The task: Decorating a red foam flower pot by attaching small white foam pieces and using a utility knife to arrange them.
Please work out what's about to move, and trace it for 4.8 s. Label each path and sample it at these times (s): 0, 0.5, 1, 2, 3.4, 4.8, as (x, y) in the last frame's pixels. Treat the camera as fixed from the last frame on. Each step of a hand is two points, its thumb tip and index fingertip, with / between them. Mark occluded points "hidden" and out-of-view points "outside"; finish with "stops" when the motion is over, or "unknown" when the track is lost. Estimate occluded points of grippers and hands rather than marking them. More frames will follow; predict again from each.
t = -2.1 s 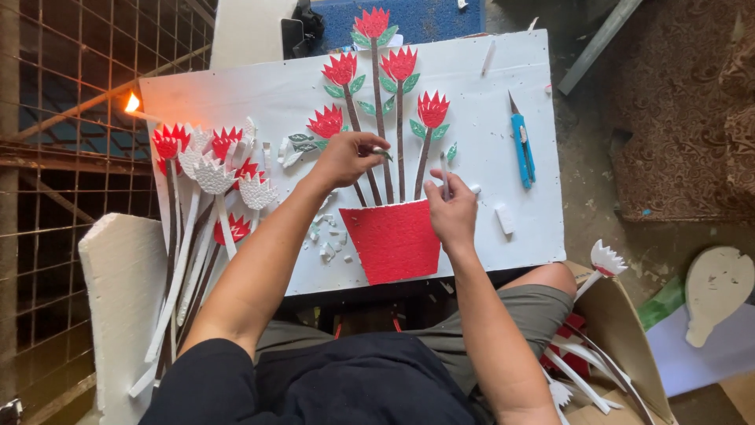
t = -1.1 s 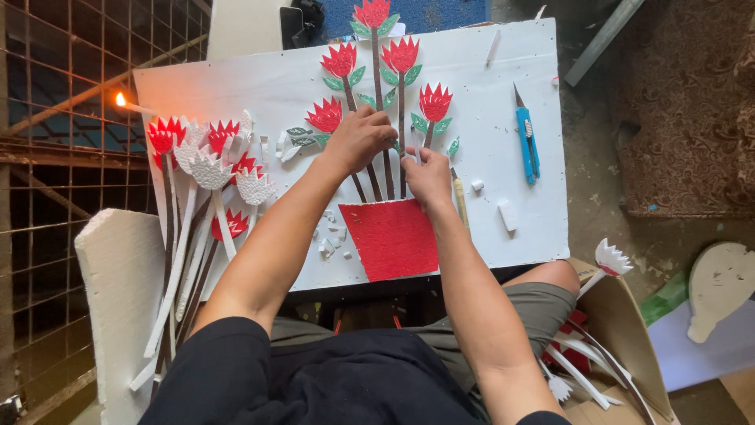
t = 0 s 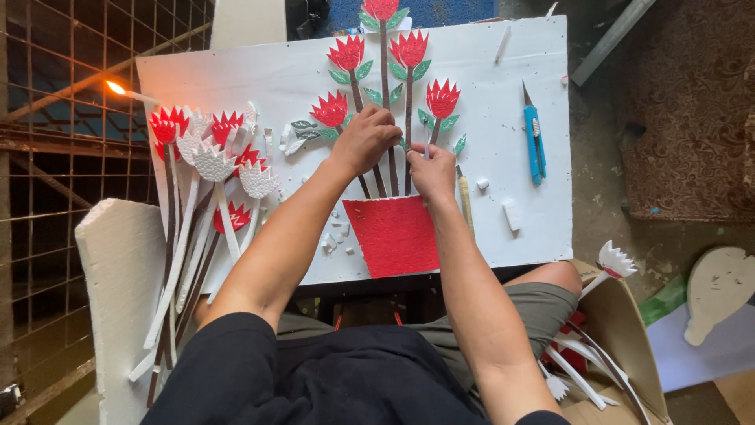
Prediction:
small green foam leaf: (459, 144) (459, 144) (459, 144) hidden (316, 258) (293, 244)
thin translucent glue stick: (427, 150) (425, 149) (424, 145) hidden (330, 277) hidden
left hand: (395, 139)/(398, 137) (397, 148)/(400, 131) (399, 147)/(397, 134) (359, 231)/(364, 219) (317, 255)/(317, 255) (293, 247)/(296, 242)
right hand: (410, 157)/(410, 148) (411, 155)/(410, 148) (409, 156)/(408, 149) (389, 204)/(397, 199) (353, 268)/(345, 271) (160, 113)/(156, 105)

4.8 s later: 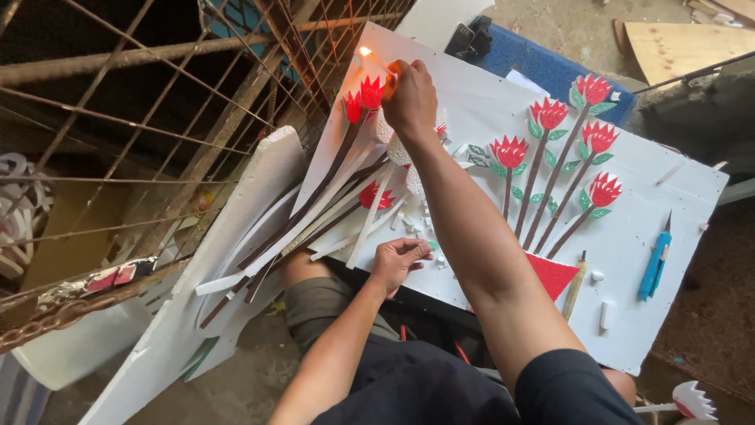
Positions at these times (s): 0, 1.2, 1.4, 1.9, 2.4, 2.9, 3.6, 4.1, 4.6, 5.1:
small green foam leaf: (432, 246) (468, 266) (474, 269) (481, 271) (506, 265) (577, 269) (602, 249) (586, 220) (582, 219) (579, 218)
thin translucent glue stick: hidden (488, 277) (488, 281) (496, 294) (643, 263) (638, 266) stops
left hand: (429, 248)/(429, 244) (457, 260)/(457, 257) (464, 265)/(461, 258) (469, 266)/(470, 261) (494, 260)/(488, 254) (565, 267)/(555, 242) (565, 242)/(560, 233) (565, 232)/(552, 220) (567, 227)/(555, 219) (567, 226)/(555, 216)
right hand: (394, 80)/(391, 71) (489, 285)/(489, 277) (492, 289)/(491, 285) (505, 296)/(500, 304) (642, 273)/(637, 267) (591, 259)/(588, 247) (597, 248)/(600, 231) (587, 220)/(585, 208) (583, 217)/(579, 208) (580, 217)/(577, 208)

